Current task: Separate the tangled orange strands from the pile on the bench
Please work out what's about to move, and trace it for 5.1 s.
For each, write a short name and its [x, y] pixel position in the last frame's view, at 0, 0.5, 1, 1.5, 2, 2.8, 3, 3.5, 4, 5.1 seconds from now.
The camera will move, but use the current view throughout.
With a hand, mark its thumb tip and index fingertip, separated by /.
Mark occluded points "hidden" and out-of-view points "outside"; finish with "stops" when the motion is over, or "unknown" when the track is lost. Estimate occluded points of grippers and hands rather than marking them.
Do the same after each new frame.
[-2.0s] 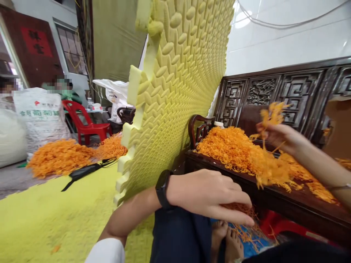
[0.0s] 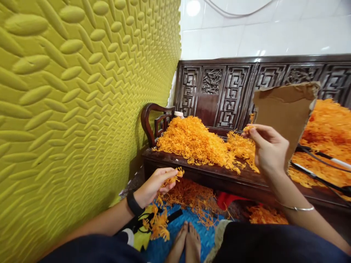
tangled orange strand bunch: [162, 206] [170, 207] [179, 198] [169, 205] [185, 223] [164, 198] [170, 199] [166, 201] [162, 215] [167, 187]
left hand: [180, 171]/[181, 178] [177, 167]/[181, 163] [180, 159]/[194, 167] [196, 182]/[196, 179] [212, 210]/[209, 210] [174, 158]/[182, 165] [170, 155]/[182, 163] [163, 152]/[188, 165] [182, 176]/[189, 188] [177, 155]/[183, 153]
right hand: [252, 129]/[254, 125] [206, 126]/[206, 116] [194, 155]/[197, 165] [198, 187]/[205, 195] [222, 218]/[237, 218] [217, 133]/[216, 133] [207, 129]/[208, 122] [166, 161]/[180, 163] [182, 172]/[186, 175] [202, 130]/[204, 125]

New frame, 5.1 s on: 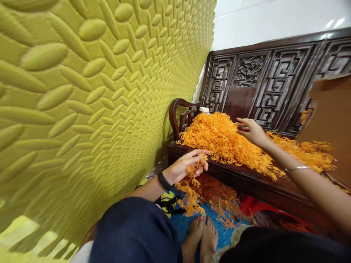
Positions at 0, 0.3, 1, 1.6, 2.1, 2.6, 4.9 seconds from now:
tangled orange strand bunch: [191, 187] [196, 195] [193, 203] [189, 214] [187, 212] [189, 213] hidden
left hand: [204, 156]/[210, 154] [198, 154]/[209, 157] [198, 166]/[212, 176] [210, 180]/[208, 190] [219, 186]/[217, 196] [217, 182]/[217, 193] unknown
right hand: [232, 129]/[235, 124] [221, 141]/[218, 143] [202, 181]/[200, 185] [223, 177]/[227, 168] [239, 180]/[242, 174] [253, 175]/[254, 172] unknown

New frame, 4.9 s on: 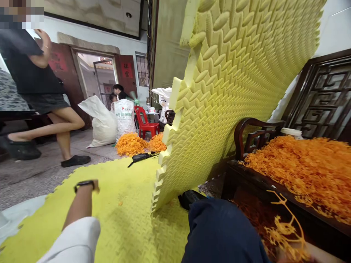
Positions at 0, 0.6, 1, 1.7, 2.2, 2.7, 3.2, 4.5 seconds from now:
tangled orange strand bunch: hidden [291, 213] [299, 223] [280, 199] [270, 202] [255, 203] [263, 198] [250, 206]

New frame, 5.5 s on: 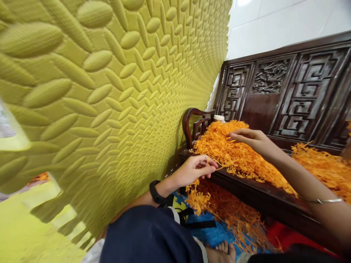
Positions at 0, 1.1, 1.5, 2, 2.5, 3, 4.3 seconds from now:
tangled orange strand bunch: [197, 191] [203, 209] [204, 199] [201, 213] [206, 210] [192, 199] [213, 210]
left hand: [220, 169]/[218, 170] [224, 191]/[222, 180] [206, 161]/[209, 159] [218, 172]/[213, 174] [225, 190]/[219, 194] [204, 166]/[204, 172] [224, 183]/[215, 160]
right hand: [232, 135]/[229, 138] [232, 173]/[235, 175] [235, 169]/[235, 172] [217, 181]/[220, 184] [249, 195]/[254, 206] [309, 173]/[314, 175] [216, 183]/[216, 184]

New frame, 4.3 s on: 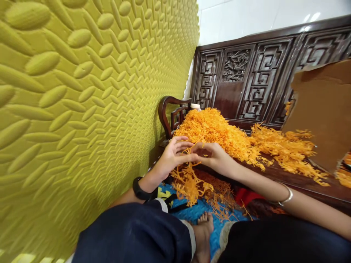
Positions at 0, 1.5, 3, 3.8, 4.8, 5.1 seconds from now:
tangled orange strand bunch: [189, 179] [185, 175] [188, 177] [190, 171] [197, 174] [187, 173]
left hand: [197, 155]/[189, 139] [189, 155]/[194, 152] [188, 151]/[188, 152] [186, 147]/[188, 144] [198, 152]/[200, 155] [201, 167]/[196, 165]
right hand: [190, 157]/[191, 158] [245, 118]/[248, 111] [192, 162]/[193, 162] [242, 115]/[241, 112] [203, 163]/[205, 163] [194, 162]/[201, 161]

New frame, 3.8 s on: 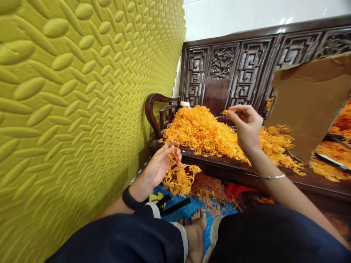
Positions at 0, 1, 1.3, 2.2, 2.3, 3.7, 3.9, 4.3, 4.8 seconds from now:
tangled orange strand bunch: [180, 175] [188, 179] [177, 177] [189, 181] [186, 176] [173, 175] [170, 178] [168, 189] [169, 193]
left hand: [176, 149]/[178, 146] [187, 155]/[191, 157] [191, 170]/[187, 168] [188, 161]/[185, 170] [183, 153]/[182, 159] [182, 164]/[182, 156] [184, 168]/[184, 168] [184, 189]/[185, 188] [183, 200]/[185, 200]
right hand: [230, 113]/[230, 110] [193, 166]/[196, 166] [185, 165]/[192, 163] [227, 117]/[227, 118] [220, 111]/[220, 109] [181, 155]/[183, 157] [182, 159]/[187, 163] [190, 179]/[194, 184] [196, 188]/[198, 191]

